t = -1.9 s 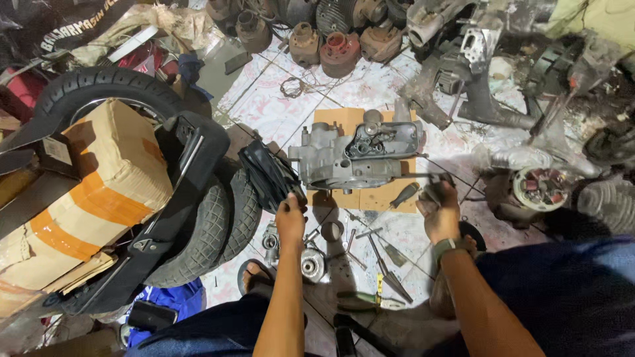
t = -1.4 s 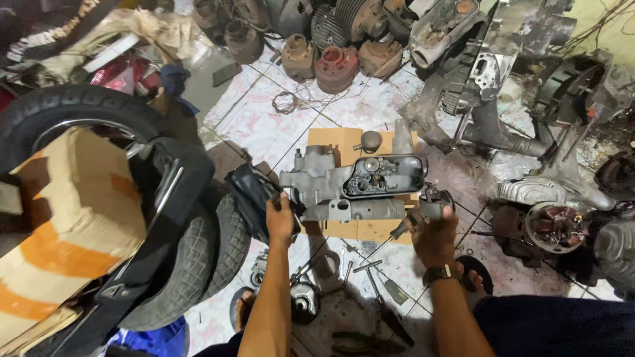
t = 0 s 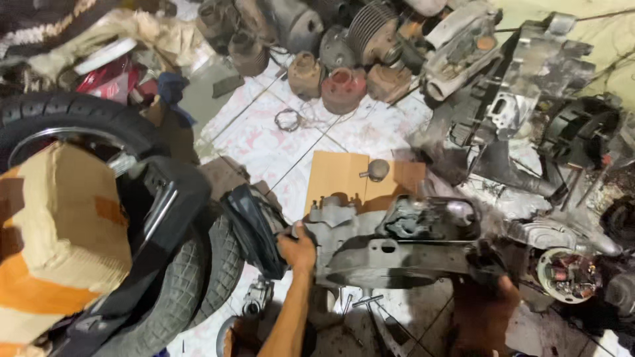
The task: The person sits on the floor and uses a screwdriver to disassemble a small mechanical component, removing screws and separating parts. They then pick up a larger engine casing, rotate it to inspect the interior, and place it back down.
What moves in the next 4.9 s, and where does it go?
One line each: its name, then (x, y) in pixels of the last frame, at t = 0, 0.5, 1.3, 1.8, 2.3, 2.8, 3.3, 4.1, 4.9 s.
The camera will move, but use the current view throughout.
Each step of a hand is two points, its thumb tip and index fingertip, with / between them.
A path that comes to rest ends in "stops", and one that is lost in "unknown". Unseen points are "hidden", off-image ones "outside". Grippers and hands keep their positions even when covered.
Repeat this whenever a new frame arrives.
large grey metal engine casing: (387, 248) (398, 251) (363, 231) (364, 226) (357, 212) (347, 210) (345, 216) (355, 202) (356, 201)
small metal gear selector housing: (486, 266) (491, 269) (447, 220) (443, 202) (418, 168) (401, 164) (401, 159) (370, 289) (320, 293)
left hand: (298, 226)/(291, 234) (307, 230)/(300, 239) (297, 235)/(292, 245) (297, 231)/(295, 242) (301, 240)/(297, 249) (297, 238)/(296, 247) (301, 204)/(289, 201) (303, 204)/(292, 198) (303, 207)/(295, 200)
right hand: (507, 286)/(493, 256) (513, 279)/(495, 253) (449, 224)/(437, 215) (422, 211)/(439, 195) (409, 157)/(414, 167) (392, 151)/(403, 161) (397, 148)/(413, 157) (346, 295)/(370, 262) (316, 306)/(324, 280)

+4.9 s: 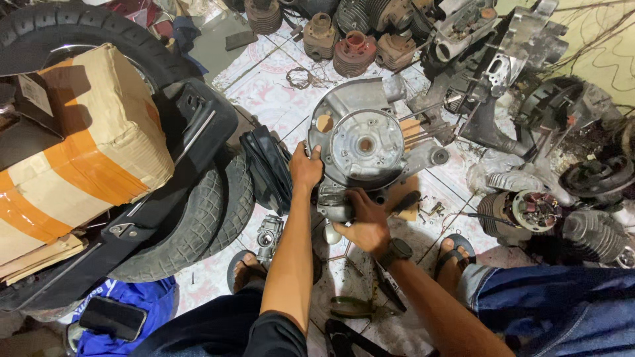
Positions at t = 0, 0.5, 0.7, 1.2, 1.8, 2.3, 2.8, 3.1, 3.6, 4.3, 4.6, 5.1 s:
large grey metal engine casing: (364, 142) (363, 142) (362, 142) (363, 141) (363, 144) (365, 145) (366, 147) (366, 147) (366, 149) (367, 151) stops
left hand: (317, 146)/(308, 142) (316, 146)/(307, 143) (316, 146)/(307, 144) (316, 146)/(307, 144) (317, 147)/(309, 145) (318, 148)/(310, 146) (319, 149)/(311, 146) (318, 150)/(309, 147) (318, 153)/(312, 151) (319, 156)/(312, 156) stops
right hand: (335, 221)/(343, 196) (337, 223)/(347, 197) (334, 223)/(346, 195) (332, 222)/(344, 193) (331, 222)/(346, 193) (332, 223)/(348, 194) (333, 223)/(349, 196) (332, 225)/(351, 196) (329, 217)/(369, 209) (327, 223)/(357, 219) stops

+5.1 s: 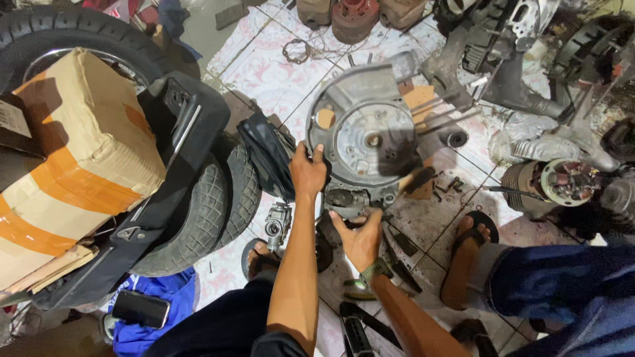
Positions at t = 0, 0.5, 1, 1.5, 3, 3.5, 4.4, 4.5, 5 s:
left hand: (317, 143)/(311, 143) (323, 148)/(319, 153) (325, 154)/(318, 157) (328, 156)/(322, 161) (331, 134)/(317, 137) (329, 132)/(315, 137) stops
right hand: (332, 215)/(363, 210) (336, 220)/(366, 217) (336, 214)/(372, 208) (332, 217)/(370, 211) (339, 206)/(372, 203) (344, 203)/(375, 188) (351, 211)/(357, 191) stops

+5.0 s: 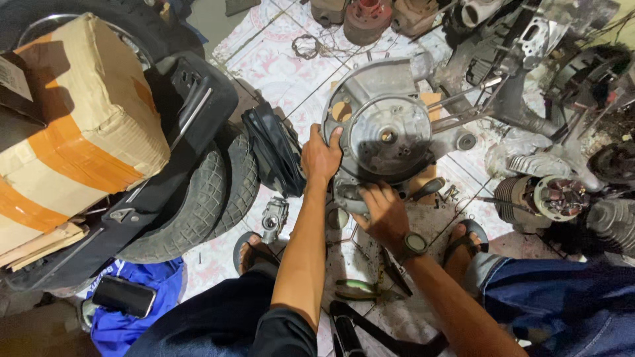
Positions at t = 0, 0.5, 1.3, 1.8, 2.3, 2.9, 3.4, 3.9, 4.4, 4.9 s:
left hand: (337, 128)/(323, 131) (338, 128)/(322, 130) (337, 126)/(321, 129) (336, 125)/(320, 126) (336, 125)/(320, 118) (335, 128)/(323, 120) (334, 129)/(316, 120) (334, 128)/(323, 122) (332, 126)/(311, 115) (334, 130)/(315, 119)
right hand: (354, 212)/(359, 192) (356, 213)/(367, 194) (365, 213)/(367, 192) (379, 202)/(391, 178) (470, 196)/(469, 190) (397, 237)/(396, 230) (409, 230)/(410, 225) (368, 244)/(367, 240) (371, 249)/(369, 244) (422, 223)/(417, 220)

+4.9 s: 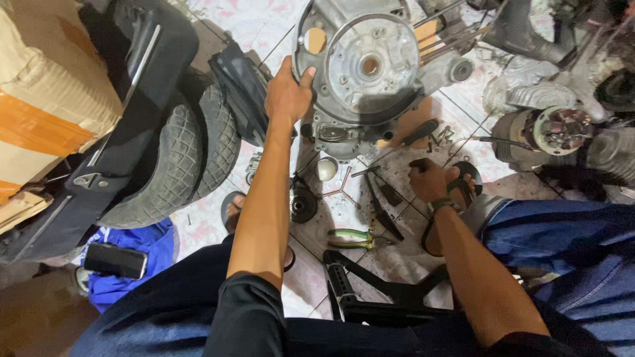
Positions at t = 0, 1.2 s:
large grey metal engine casing: (366, 63) (378, 80)
left hand: (311, 68)/(289, 57) (327, 93)/(319, 96)
right hand: (414, 168)/(409, 165) (351, 109)/(368, 69)

